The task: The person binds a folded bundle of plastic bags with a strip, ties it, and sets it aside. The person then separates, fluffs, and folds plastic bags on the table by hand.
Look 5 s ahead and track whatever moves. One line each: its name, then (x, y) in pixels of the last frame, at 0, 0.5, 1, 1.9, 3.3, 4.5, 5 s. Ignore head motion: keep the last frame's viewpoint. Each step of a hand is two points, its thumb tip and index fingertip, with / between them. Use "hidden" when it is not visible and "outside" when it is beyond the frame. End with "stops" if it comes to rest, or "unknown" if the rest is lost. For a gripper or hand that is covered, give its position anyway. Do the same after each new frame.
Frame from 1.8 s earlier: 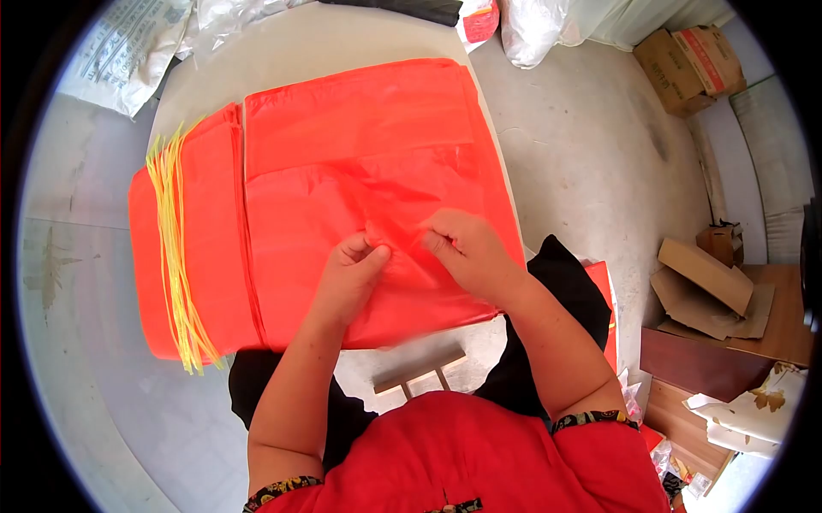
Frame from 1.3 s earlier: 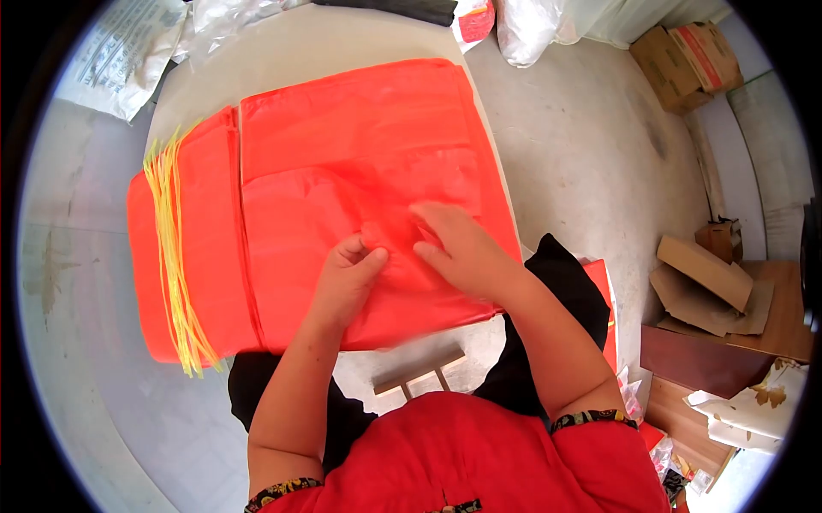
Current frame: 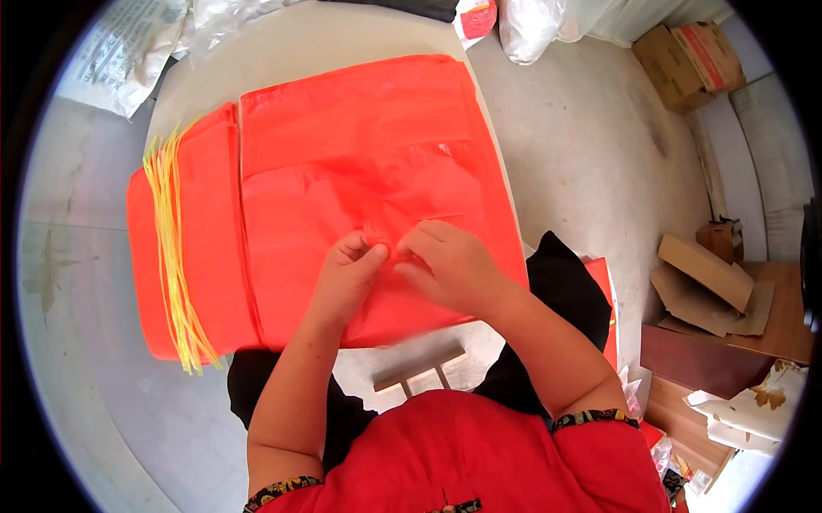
left hand: (380, 247)/(387, 239) (381, 244)/(385, 238) (379, 248)/(386, 241) (383, 247)/(386, 240) (381, 238)/(386, 239) (365, 241)/(382, 231) (381, 271)/(400, 234)
right hand: (402, 264)/(409, 253) (474, 183)/(478, 176) (408, 253)/(409, 247) (431, 232)/(441, 212) (409, 244)/(411, 242) (411, 301)/(415, 298) (428, 222)/(425, 201)

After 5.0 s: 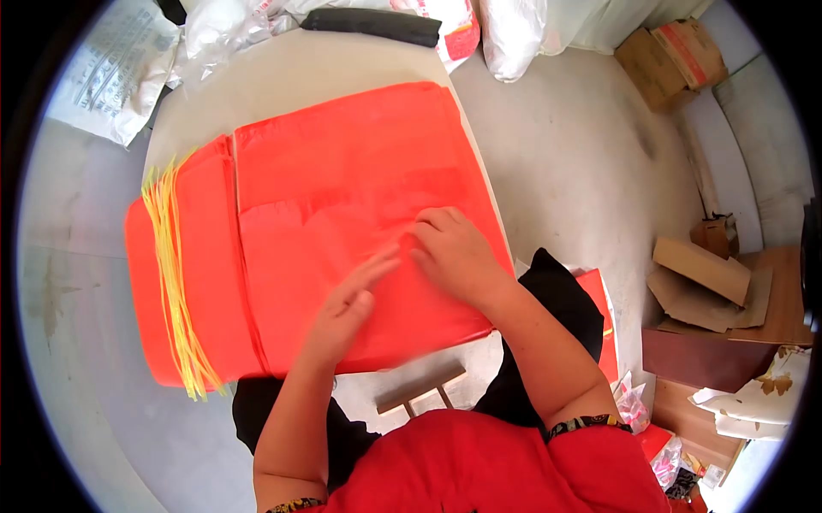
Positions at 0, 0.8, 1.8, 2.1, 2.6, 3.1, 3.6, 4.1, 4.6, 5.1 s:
sheaf of red plastic bags: (370, 259) (354, 254) (341, 222) (340, 218) (350, 229) (365, 231) stops
left hand: (377, 299)/(393, 262) (367, 363)/(363, 319) (348, 338)/(337, 292) (336, 324)/(323, 282) (328, 330)/(308, 278) (325, 318)/(303, 271) (320, 322)/(293, 275) (320, 353)/(299, 308) (319, 371)/(295, 323) (311, 375)/(288, 331)
right hand: (420, 249)/(416, 229) (368, 214)/(359, 183) (358, 121)/(354, 110) (339, 120)/(331, 100) (417, 277)/(405, 232) (425, 303)/(419, 258) (528, 293)/(533, 260) (573, 319)/(580, 305) (562, 319)/(569, 307) (543, 320)/(549, 307)

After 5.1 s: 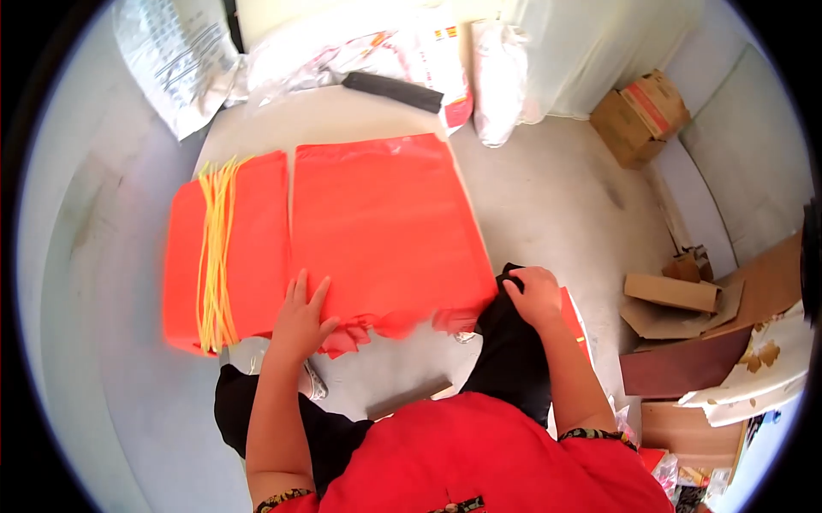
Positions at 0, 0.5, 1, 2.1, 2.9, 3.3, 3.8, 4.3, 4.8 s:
left hand: (334, 320)/(324, 280) (324, 320)/(307, 280) (324, 307)/(305, 275) (325, 302)/(308, 270) (318, 286)/(313, 256) (320, 289)/(310, 259) (314, 286)/(307, 255) (319, 281)/(314, 256) (357, 307)/(352, 269)
right hand: (510, 282)/(515, 276) (510, 281)/(514, 273) (509, 281)/(514, 273) (468, 272)/(476, 248) (471, 255)/(475, 231) (469, 257)/(472, 235) (449, 260)/(456, 230) (460, 273)/(467, 242) (524, 290)/(534, 276)

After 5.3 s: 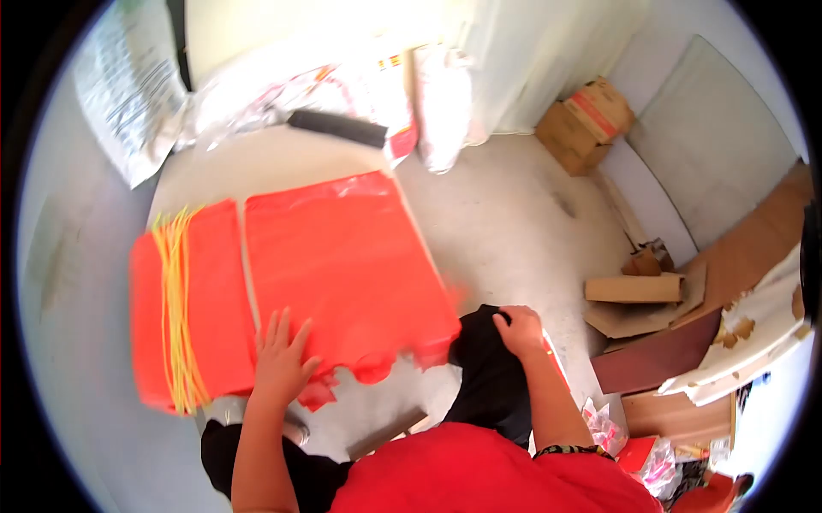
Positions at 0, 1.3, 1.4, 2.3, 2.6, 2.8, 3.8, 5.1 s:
left hand: (317, 360)/(306, 321) (317, 363)/(305, 326) (318, 364)/(306, 326) (316, 365)/(304, 326) (317, 365)/(305, 327) (317, 364)/(303, 326) (293, 372)/(284, 361) (291, 421)/(284, 415)

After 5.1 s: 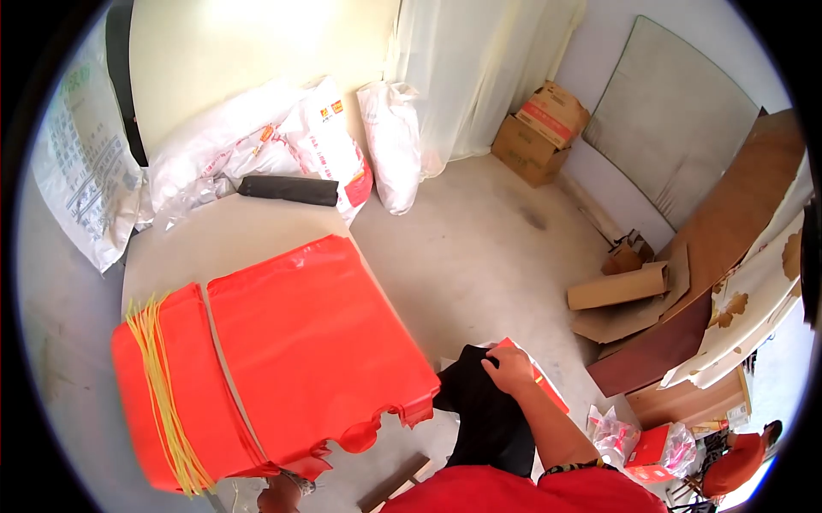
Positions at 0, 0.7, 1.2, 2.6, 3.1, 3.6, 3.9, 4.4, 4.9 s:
left hand: (296, 487)/(288, 482) (289, 482)/(284, 478) (292, 486)/(289, 482) (310, 473)/(313, 469) (321, 457)/(319, 454) outside outside outside/(261, 501) outside/(273, 487)

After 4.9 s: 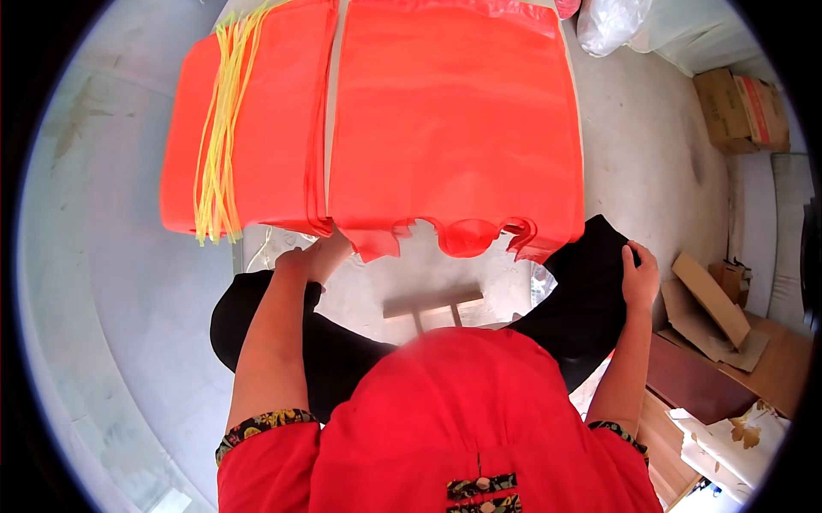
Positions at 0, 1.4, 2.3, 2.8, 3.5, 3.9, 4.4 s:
left hand: (312, 296)/(309, 251) (338, 253)/(337, 239) (330, 279)/(322, 255) (461, 325)/(468, 294) (459, 258)/(483, 220) (448, 272)/(477, 226) (278, 264)/(263, 247)
right hand: (627, 247)/(631, 243) (626, 242)/(631, 238) (629, 248)/(633, 242) (632, 251)/(634, 245) (634, 256)/(638, 250) (637, 257)/(640, 251) (610, 279)/(615, 282)

